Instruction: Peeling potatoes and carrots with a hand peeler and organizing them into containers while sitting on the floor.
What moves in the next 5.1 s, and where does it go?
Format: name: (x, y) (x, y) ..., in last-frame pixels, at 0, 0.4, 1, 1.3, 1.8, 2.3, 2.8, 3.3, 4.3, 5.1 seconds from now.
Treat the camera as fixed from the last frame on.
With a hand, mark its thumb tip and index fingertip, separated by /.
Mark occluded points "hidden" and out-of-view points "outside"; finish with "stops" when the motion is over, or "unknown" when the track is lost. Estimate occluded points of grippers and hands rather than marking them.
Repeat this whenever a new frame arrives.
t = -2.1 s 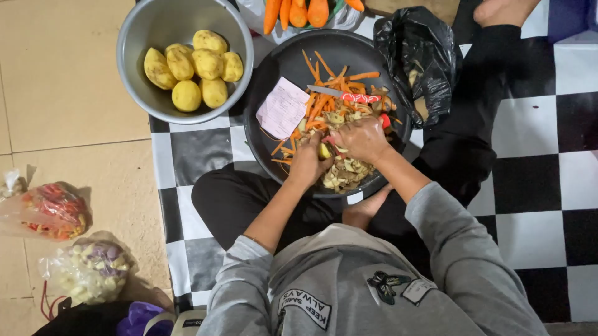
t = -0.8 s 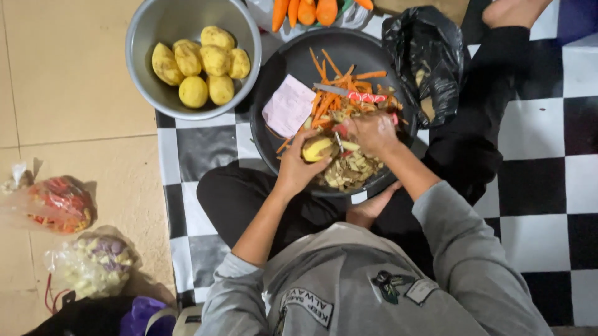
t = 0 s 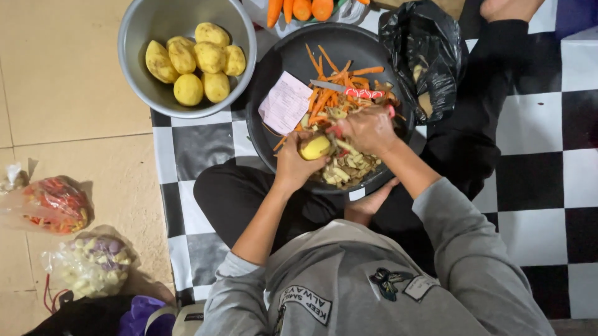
red hand peeler: (359, 125) (344, 133) (363, 121) (351, 132) (353, 128) (355, 127) (362, 125) (356, 133) (355, 130) (365, 127)
small potato: (315, 147) (313, 152) (318, 156) (314, 153) (319, 157) (314, 154) (316, 162) (318, 151) (323, 155) (317, 151)
left hand: (329, 160)/(309, 136) (327, 166)/(314, 141) (331, 172)/(318, 143) (325, 169)/(318, 139) (328, 174)/(320, 141) (318, 168)/(315, 142) (320, 183)/(322, 147) (330, 166)/(321, 137) (333, 169)/(326, 132) (335, 169)/(322, 130)
right hand: (335, 123)/(351, 130) (322, 141)/(340, 141) (346, 122)/(355, 124) (330, 133)/(344, 135) (333, 128)/(346, 131) (336, 125)/(348, 132) (350, 119)/(364, 129) (339, 130)/(355, 138) (343, 126)/(353, 136) (350, 125)/(365, 136)

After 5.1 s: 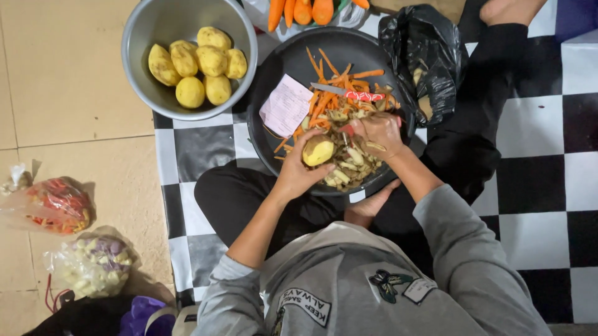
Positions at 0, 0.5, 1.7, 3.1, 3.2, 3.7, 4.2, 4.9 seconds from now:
red hand peeler: (365, 126) (372, 122) (359, 125) (358, 131) (359, 129) (360, 129) (354, 135) (349, 135)
left hand: (336, 168)/(322, 129) (331, 171)/(324, 138) (325, 165)/(319, 136) (322, 163)/(321, 143) (324, 161)/(313, 136) (325, 166)/(313, 140) (325, 171)/(313, 142) (298, 157)/(313, 149)
right hand: (351, 124)/(366, 135) (356, 120)/(370, 127) (337, 122)/(350, 128) (341, 128)/(356, 141) (350, 125)/(363, 138) (353, 130)/(360, 133) (336, 131)/(349, 137) (334, 131)/(348, 139)

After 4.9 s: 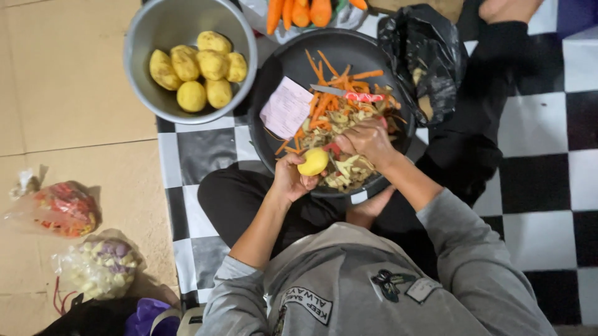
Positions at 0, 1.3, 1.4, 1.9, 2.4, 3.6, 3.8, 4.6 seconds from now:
red hand peeler: (351, 139) (318, 149) (317, 150) (321, 149) (356, 139) (346, 129) (363, 119) (362, 124)
small potato: (313, 161) (238, 81) stops
large potato: (425, 106) hidden hidden (448, 84) (328, 125) (315, 152) stops
left hand: (301, 160)/(315, 153) (422, 121)/(431, 95) (418, 121)/(423, 91) (447, 104)/(431, 77) (334, 131)/(315, 100) (326, 162)/(313, 138) (323, 161)/(309, 138) (321, 165)/(306, 139)
right hand: (336, 135)/(351, 143) (342, 145)/(347, 129) (342, 146)/(347, 131) (343, 142)/(346, 132) (348, 149)/(355, 139) (324, 134)/(336, 135) (343, 125)/(352, 124) (341, 121)/(357, 130)

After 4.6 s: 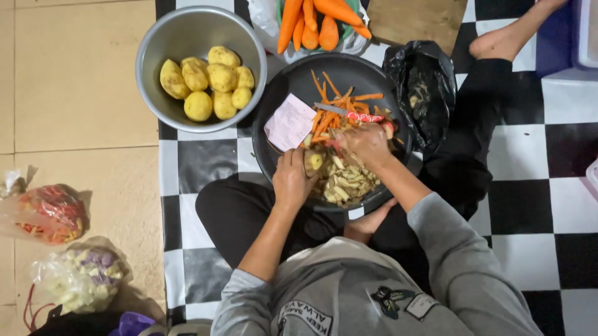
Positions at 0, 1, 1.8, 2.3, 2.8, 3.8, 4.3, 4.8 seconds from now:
red hand peeler: (356, 138) (365, 142) (371, 132) (352, 141) (339, 146) (348, 140) (370, 149) (356, 146)
large potato: (313, 161) (320, 157) (322, 160) (312, 154) (315, 165) (314, 168) (322, 153) (321, 160)
left hand: (315, 177)/(302, 150) (325, 174)/(312, 147) (328, 171)/(319, 142) (324, 167)/(305, 144) (327, 177)/(311, 148) (323, 182)/(313, 149) (322, 170)/(317, 144) (326, 174)/(317, 149)
right hand: (336, 134)/(352, 144) (345, 139)/(359, 147) (349, 127)/(366, 137) (331, 140)/(347, 148) (320, 145)/(335, 147) (329, 137)/(345, 145) (356, 145)/(366, 154) (336, 143)/(349, 151)

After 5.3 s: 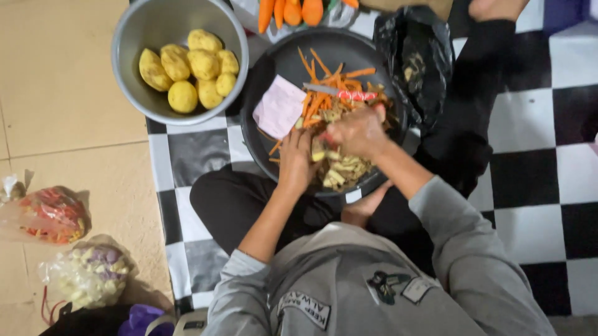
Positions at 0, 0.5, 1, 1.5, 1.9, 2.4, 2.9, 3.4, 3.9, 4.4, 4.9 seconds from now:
red hand peeler: (349, 128) (347, 128) (343, 129) (373, 123) (354, 127) (350, 121) (350, 124) (352, 120) (360, 123) (362, 123) (367, 119)
large potato: (317, 149) (315, 149) (316, 150) (318, 139) (318, 142) (313, 147) (308, 150) (305, 148) (305, 144) (307, 139) (310, 139)
left hand: (320, 164)/(312, 131) (319, 164)/(311, 129) (318, 163)/(312, 131) (333, 149)/(323, 126) (323, 152)/(311, 129) (321, 160)/(308, 127) (319, 165)/(307, 130) (316, 168)/(301, 131) (310, 158)/(304, 127) (310, 154)/(299, 127) (314, 153)/(300, 128)
right hand: (328, 134)/(341, 135) (323, 134)/(335, 137) (320, 132)/(334, 134) (360, 128)/(367, 130) (331, 123)/(346, 130) (331, 118)/(347, 126) (331, 128)/(346, 129) (336, 118)/(351, 129) (336, 126)/(347, 132) (345, 137)/(356, 134) (340, 116)/(356, 129)

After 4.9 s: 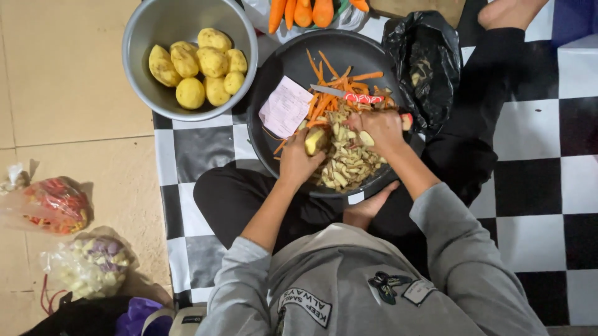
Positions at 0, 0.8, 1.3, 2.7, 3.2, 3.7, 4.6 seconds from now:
red hand peeler: (375, 122) (369, 124) (373, 123) (351, 136) (361, 124) (354, 128) (360, 118)
large potato: (317, 140) (323, 148) (319, 151) (315, 151) (315, 154) (317, 156) (314, 151)
left hand: (321, 155)/(307, 129) (330, 163)/(320, 134) (331, 163)/(313, 135) (330, 167)/(315, 132) (328, 167)/(311, 136) (330, 170)/(312, 133) (331, 168)/(303, 138)
right hand: (348, 118)/(364, 132) (347, 137)/(359, 128) (355, 123)/(367, 131) (330, 136)/(345, 140) (343, 122)/(357, 128) (336, 121)/(350, 132) (343, 116)/(358, 122)

